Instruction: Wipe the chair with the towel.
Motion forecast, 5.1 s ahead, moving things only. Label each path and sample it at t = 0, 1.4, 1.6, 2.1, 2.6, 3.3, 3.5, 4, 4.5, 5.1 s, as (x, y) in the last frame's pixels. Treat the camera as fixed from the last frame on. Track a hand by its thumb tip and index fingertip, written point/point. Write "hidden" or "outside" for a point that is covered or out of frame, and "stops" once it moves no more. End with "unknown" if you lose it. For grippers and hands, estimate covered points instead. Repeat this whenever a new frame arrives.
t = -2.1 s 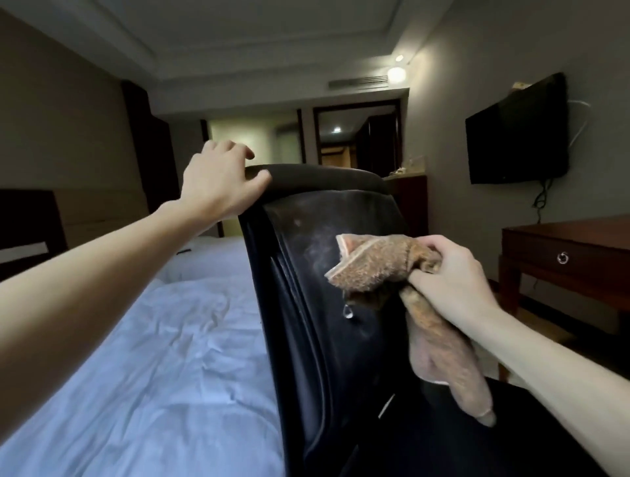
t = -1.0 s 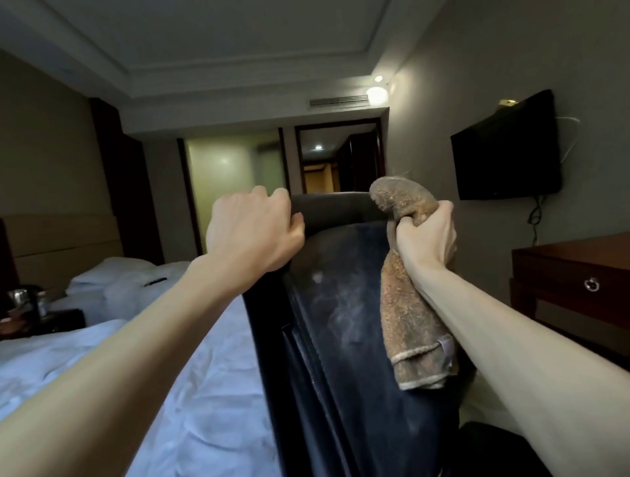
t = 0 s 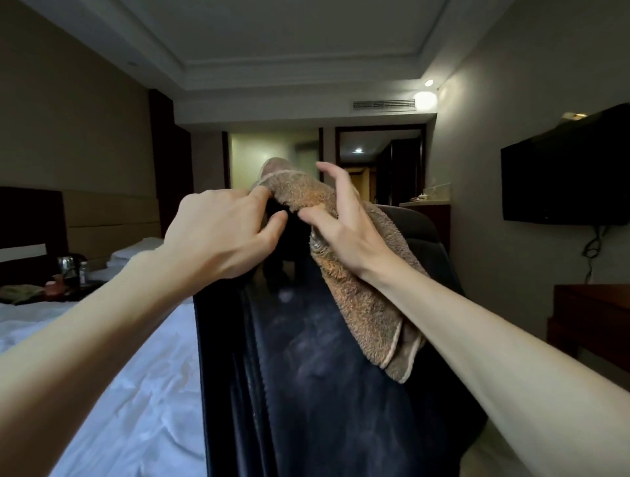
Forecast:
brown towel: (354, 285) (403, 258) (406, 248) (305, 299) (391, 321) (350, 295) (362, 323) (293, 328) (368, 332) (301, 329)
black leather swivel chair: (330, 379) (334, 367) (336, 365) (337, 409) (337, 432) (318, 447) (318, 444) (335, 475) (346, 450) (335, 462)
left hand: (286, 207)/(265, 199) (282, 214)/(265, 207) (281, 214)/(262, 209) (281, 163)/(260, 158) (239, 181)/(239, 188) (207, 168)/(225, 201) (212, 178)/(226, 204) (207, 191)/(234, 210) (221, 216)/(229, 205) (203, 221)/(213, 212)
right hand: (301, 210)/(313, 171) (395, 207)/(400, 201) (398, 202)/(403, 200) (281, 223)/(282, 249) (355, 234)/(370, 224) (348, 239)/(368, 202) (333, 271)/(378, 240) (208, 359)/(223, 268) (297, 339)/(333, 278) (243, 334)/(271, 261)

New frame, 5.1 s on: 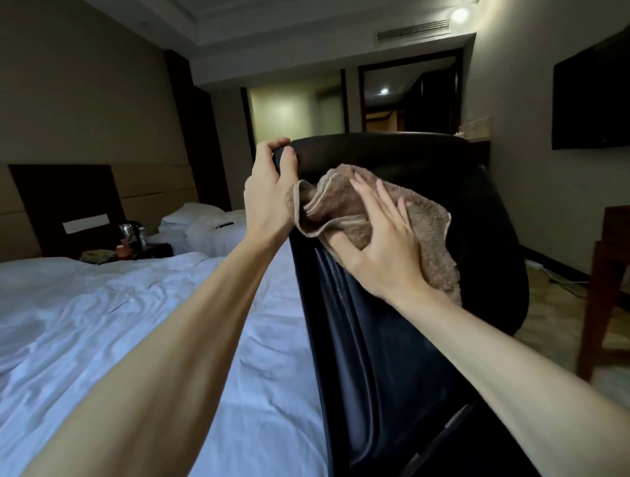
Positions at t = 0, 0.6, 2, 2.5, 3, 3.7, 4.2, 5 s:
brown towel: (374, 226) (402, 303) (420, 263) (447, 423) (458, 238) (499, 247) (469, 240) (499, 176)
black leather swivel chair: (404, 325) (417, 355) (413, 355) (432, 344) (422, 345) (414, 333) (408, 321) (409, 322)
left hand: (285, 149)/(287, 143) (312, 183)/(293, 169) (305, 252)/(319, 264) (333, 254)/(289, 225) (390, 252)/(376, 231) (413, 232)/(390, 198) (388, 207)/(379, 187) (404, 215)/(390, 208)
right hand: (330, 231)/(344, 177) (408, 306)/(390, 265) (383, 272)/(421, 220) (449, 412)/(456, 391) (400, 237)/(426, 205) (471, 257)/(493, 226) (423, 244)/(440, 221) (450, 178)/(458, 174)

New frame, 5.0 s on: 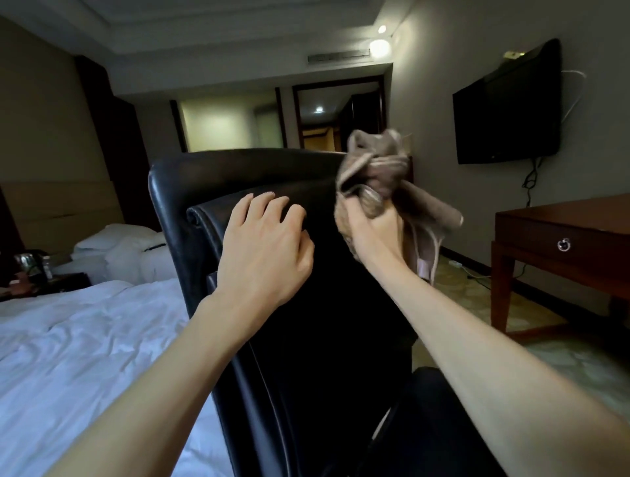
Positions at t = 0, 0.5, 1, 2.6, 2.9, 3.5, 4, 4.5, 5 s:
brown towel: (389, 192) (431, 306) (413, 262) (392, 462) (392, 399) outside (372, 427) (367, 391) outside
black leather swivel chair: (315, 339) (316, 325) (310, 314) (320, 407) (324, 398) (344, 408) (349, 376) outside (388, 466)
left hand: (302, 232)/(294, 226) (295, 242)/(285, 223) (297, 216)/(277, 209) (330, 254)/(305, 226) (353, 452)/(315, 408) (335, 407)/(320, 383) (327, 384)/(319, 353) (323, 369)/(324, 353) (391, 442)/(378, 415)
right hand: (344, 195)/(358, 191) (401, 278)/(420, 286) (380, 255)/(392, 262) (399, 426)/(380, 413) (391, 389)/(361, 377) (397, 463)/(379, 457) (361, 405)/(340, 413) (353, 445)/(386, 437) outside

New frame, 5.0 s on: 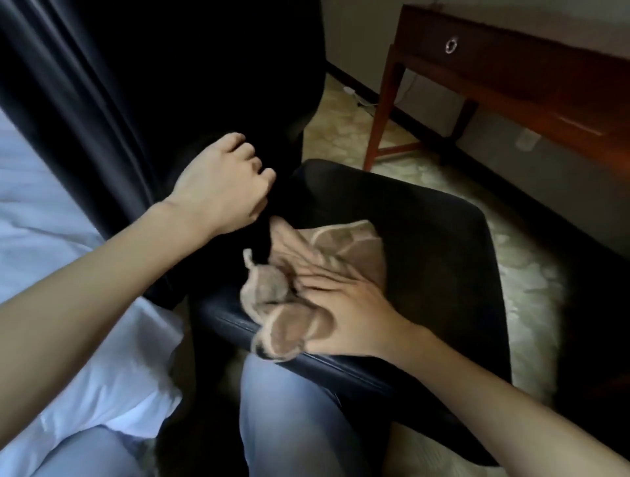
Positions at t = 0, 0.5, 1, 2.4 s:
brown towel: (305, 275) (436, 267) (394, 253) (530, 211)
black leather swivel chair: (266, 211) (309, 238) (300, 235) (296, 221)
left hand: (269, 189)/(257, 173) (308, 219)/(305, 201) (275, 163)/(273, 162) (285, 134)/(285, 127)
right hand: (293, 329)/(289, 288) (415, 298)/(431, 271) (379, 285)/(387, 253) (491, 210)/(503, 228)

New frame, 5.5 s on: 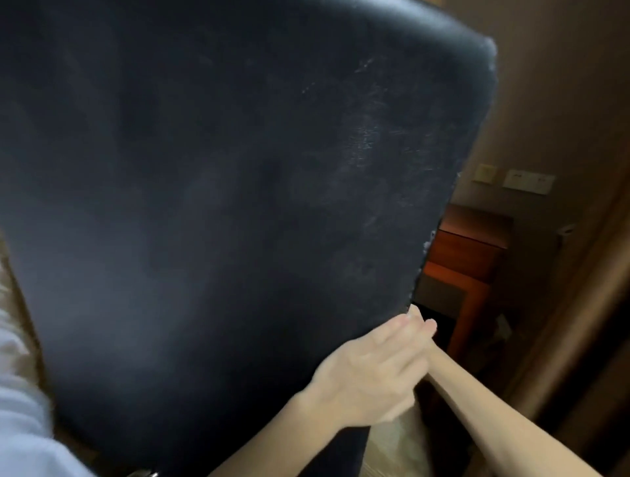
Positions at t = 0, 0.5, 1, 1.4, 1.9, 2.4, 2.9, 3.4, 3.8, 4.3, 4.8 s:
brown towel: hidden (442, 286) (454, 256) (489, 234) (414, 64) outside (20, 312) outside outside (54, 441) outside
black leather swivel chair: hidden (265, 243) (307, 257) (324, 264) (343, 294) (312, 271) (313, 271) (282, 287) (275, 280) (267, 244) (278, 256)

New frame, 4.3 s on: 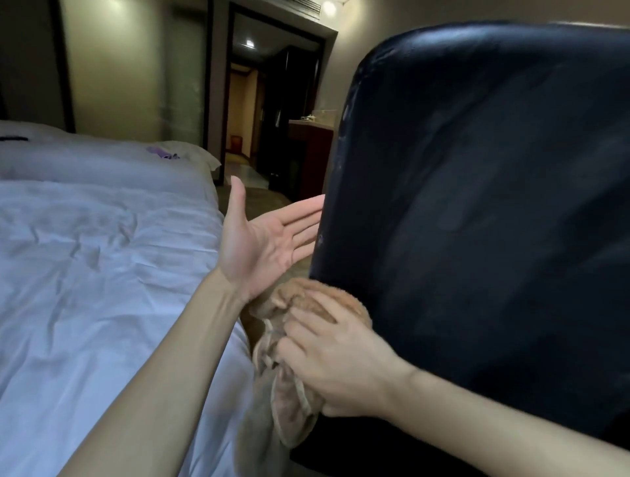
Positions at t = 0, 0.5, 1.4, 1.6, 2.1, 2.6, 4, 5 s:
brown towel: (290, 359) (301, 250) (355, 115) (369, 158) (297, 428) (404, 82) (397, 193) (499, 141)
black leather swivel chair: (468, 261) (484, 272) (489, 287) (490, 305) (469, 275) (482, 276) (503, 295) (514, 297)
left hand: (242, 179)/(329, 204) (248, 184)/(306, 212) (274, 240)/(313, 259) (282, 218)/(328, 245) (274, 234)/(312, 262) (291, 204)/(308, 201) (255, 133)/(317, 136) (380, 175)/(361, 122)
right hand: (322, 379)/(299, 347) (332, 267)/(331, 239) (407, 121)/outside (388, 219)/(388, 137) (326, 445)/(303, 412) (456, 108)/(477, 18) (416, 229)/(420, 183) (515, 180)/(528, 123)

